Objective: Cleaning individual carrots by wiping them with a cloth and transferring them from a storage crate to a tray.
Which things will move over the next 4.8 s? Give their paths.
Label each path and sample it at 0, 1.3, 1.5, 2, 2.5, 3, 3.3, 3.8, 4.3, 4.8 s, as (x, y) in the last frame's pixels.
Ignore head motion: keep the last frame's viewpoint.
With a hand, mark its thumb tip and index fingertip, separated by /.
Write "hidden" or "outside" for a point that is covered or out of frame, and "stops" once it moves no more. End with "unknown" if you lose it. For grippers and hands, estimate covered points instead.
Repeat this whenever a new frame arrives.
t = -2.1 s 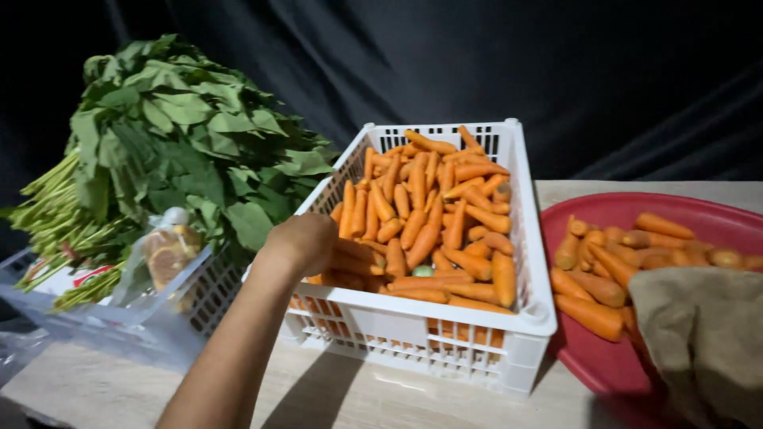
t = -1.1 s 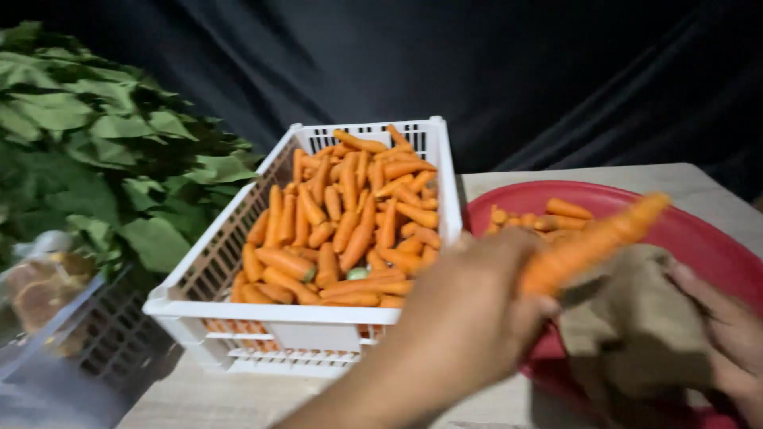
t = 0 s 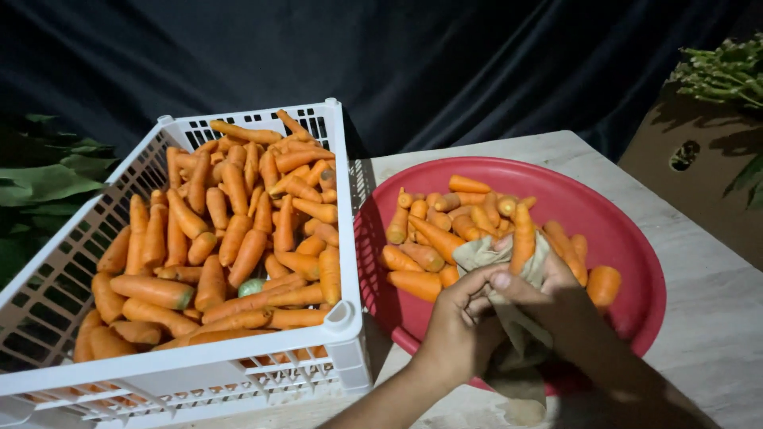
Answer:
beige cloth: (513, 316) (529, 320) (528, 317) (521, 305) (536, 317) (532, 317) (508, 303) (520, 349) (525, 267) (538, 311)
long tapered carrot: (522, 244) (530, 258) (526, 251) (536, 245) (540, 260) (518, 267) (484, 257) (542, 283) (525, 294) (517, 273)
left hand: (513, 316)/(516, 269) (527, 324)/(534, 277) (517, 317)/(524, 267) (522, 314)/(524, 284) (507, 329)/(525, 287) (535, 318)/(525, 280) (499, 309)/(489, 271) (533, 338)/(527, 284) (531, 319)/(531, 264) (512, 291)/(516, 267)
right hand: (497, 276)/(494, 242) (560, 233)/(517, 245) (564, 228)/(531, 244) (546, 246)/(537, 201) (581, 230)/(545, 207) (577, 227)/(540, 224) (476, 312)/(506, 226) (572, 233)/(522, 249) (543, 246)/(537, 207) (560, 239)/(548, 202)

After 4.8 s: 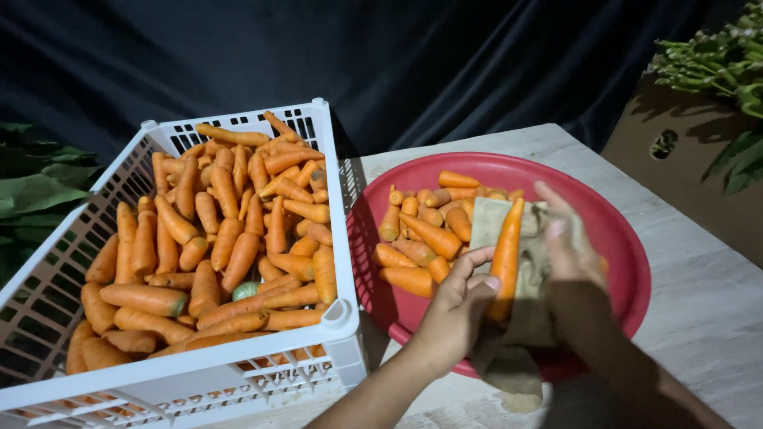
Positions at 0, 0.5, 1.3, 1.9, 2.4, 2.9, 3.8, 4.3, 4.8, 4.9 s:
beige cloth: (527, 298) (531, 313) (533, 310) (516, 340) (498, 245) (525, 333) (562, 294) (515, 258) (509, 266) (510, 266)
long tapered carrot: (505, 262) (518, 274) (513, 266) (521, 265) (504, 277) (522, 273) (544, 287) (555, 310) (535, 312) (531, 312)
left hand: (502, 280)/(505, 256) (513, 289)/(522, 261) (501, 279)/(516, 256) (517, 301)/(520, 257) (511, 289)/(502, 239) (519, 295)/(519, 244) (537, 316)/(540, 263) (513, 305)/(535, 291) (554, 342)/(518, 285) (549, 342)/(519, 278)
right hand: (546, 227)/(533, 191) (562, 209)/(537, 192) (556, 211)/(535, 193) (557, 222)/(527, 233) (517, 244)/(518, 193) (558, 215)/(535, 235) (549, 225)/(534, 223) (521, 237)/(482, 230) (539, 229)/(514, 238) (544, 223)/(518, 236)

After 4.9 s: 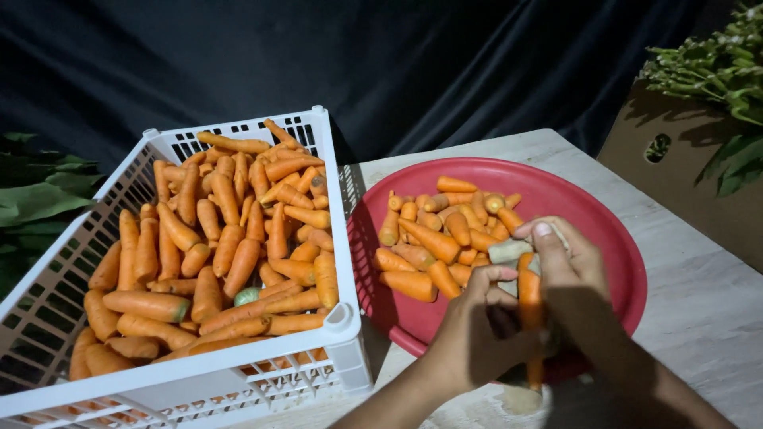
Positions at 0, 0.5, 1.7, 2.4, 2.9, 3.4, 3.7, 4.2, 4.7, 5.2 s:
beige cloth: (509, 268) (508, 313) (504, 339) (509, 301) (517, 332) (521, 303) (499, 328) (513, 313) (517, 330) (522, 334)
long tapered carrot: (531, 312) (480, 258) (482, 262) (478, 255) (500, 274) (493, 271) (482, 298) (484, 270) (500, 286) (496, 278)
left hand: (548, 341)/(518, 280) (461, 272)/(483, 254) (479, 266)/(505, 263) (475, 262)/(493, 272) (500, 285)/(518, 278) (494, 273)/(500, 257) (477, 265)/(500, 266) (466, 261)/(494, 259) (497, 279)/(513, 261) (511, 291)/(512, 255)
right hand: (542, 225)/(517, 238) (523, 248)/(514, 211) (494, 255)/(487, 212) (529, 237)/(508, 212) (516, 241)/(495, 224) (534, 231)/(510, 220) (488, 262)/(488, 210) (529, 235)/(508, 217) (532, 229)/(513, 224) (513, 244)/(505, 227)

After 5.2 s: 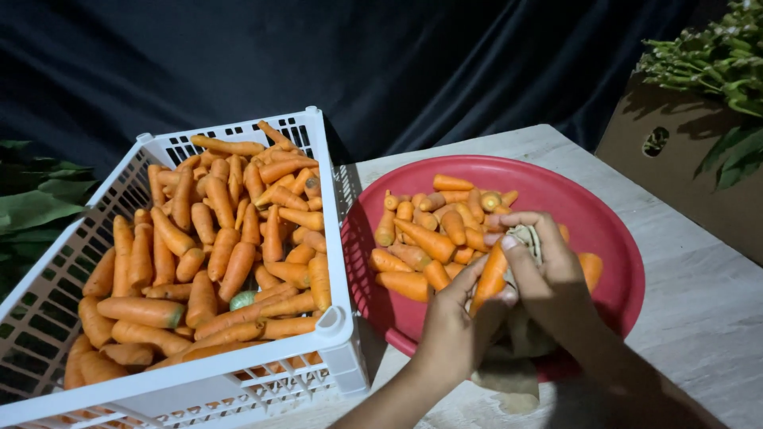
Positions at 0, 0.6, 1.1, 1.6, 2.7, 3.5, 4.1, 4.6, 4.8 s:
beige cloth: (519, 334) (537, 331) (503, 346) (495, 362) (463, 342) (490, 360) (463, 306) (468, 290) (461, 300)
long tapered carrot: (491, 278) (529, 284) (485, 251) (448, 224) (473, 189) (482, 207) stops
green-topped carrot: (142, 311) (142, 311) (142, 311) (142, 311) (142, 311) (142, 311) (142, 311) (153, 297) (157, 291)
left hand: (506, 290)/(508, 254) (514, 303)/(531, 306) (475, 267)/(492, 275) (459, 244)/(455, 252) (488, 204)/(462, 194) (525, 262)/(501, 237) (174, 273)/(191, 258) (142, 296)/(147, 311) (194, 271)/(149, 289)
right hand: (508, 243)/(500, 226) (527, 239)/(502, 246) (498, 253)/(492, 230) (454, 307)/(460, 235) (435, 362)/(436, 326) (457, 334)/(447, 312) (468, 319)/(457, 274) (484, 297)/(503, 239) (479, 297)/(508, 300)

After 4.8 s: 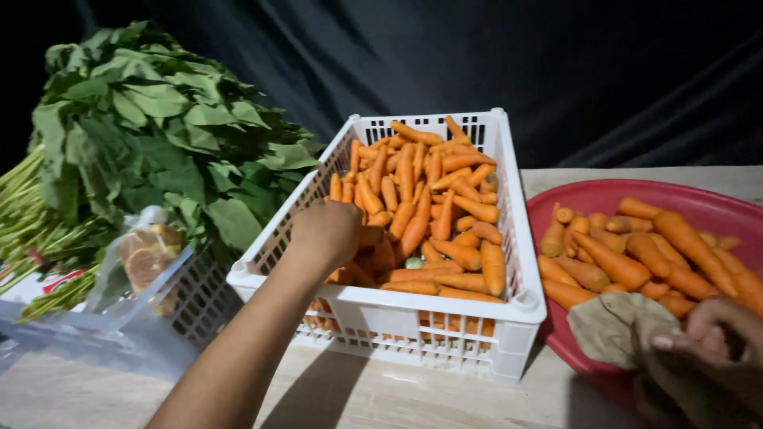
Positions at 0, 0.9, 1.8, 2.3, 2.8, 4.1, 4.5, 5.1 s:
beige cloth: (629, 337) (717, 336) (708, 377) (716, 359) (723, 365) (714, 382) (724, 370) (725, 366)
green-topped carrot: (364, 238) (708, 283) (735, 322) (718, 297) (713, 329) (720, 347) (715, 329) (720, 316)
left hand: (386, 231)/(349, 236) (702, 292)/(698, 263) (725, 347)/(736, 305) (709, 330)/(722, 304) (713, 328)/(698, 295) (729, 371)/(722, 330) (728, 349)/(695, 305) (723, 341)/(696, 297)
right hand: (658, 342)/(699, 358) (762, 297)/(759, 269) outside/(694, 289) (695, 309)/(682, 277) (744, 287)/(679, 280) (730, 340)/(732, 293) outside/(675, 270) outside/(750, 285)

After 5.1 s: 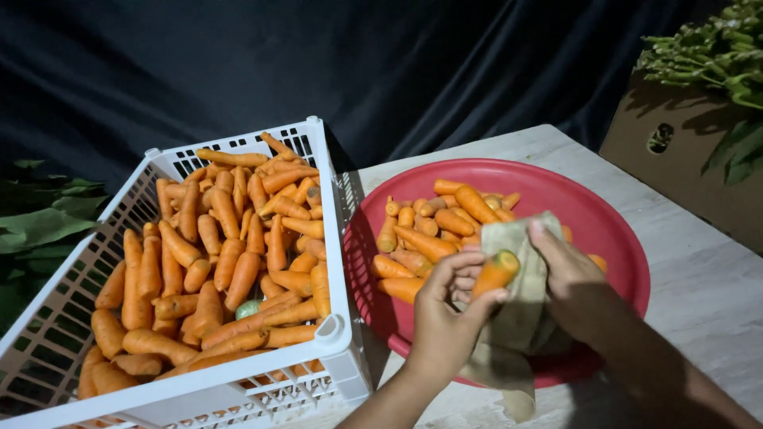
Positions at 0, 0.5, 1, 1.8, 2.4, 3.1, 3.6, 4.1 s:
beige cloth: (519, 310) (518, 316) (504, 310) (511, 312) (527, 329) (524, 326) (507, 310) (511, 336)
green-topped carrot: (495, 276) (491, 285) (484, 267) (490, 281) (526, 289) (512, 282) (483, 270) (507, 279)
left hand: (507, 294)/(484, 261) (507, 294)/(490, 268) (485, 273)/(482, 256) (488, 272)/(499, 257) (528, 315)/(520, 277) (518, 297)/(504, 266) (485, 287)/(489, 252) (515, 300)/(496, 266)
right hand: (530, 253)/(521, 235) (512, 239)/(492, 257) (506, 260)/(487, 215) (519, 243)/(502, 231) (513, 240)/(496, 243) (513, 236)/(491, 242) (492, 275)/(483, 218) (515, 238)/(497, 218)

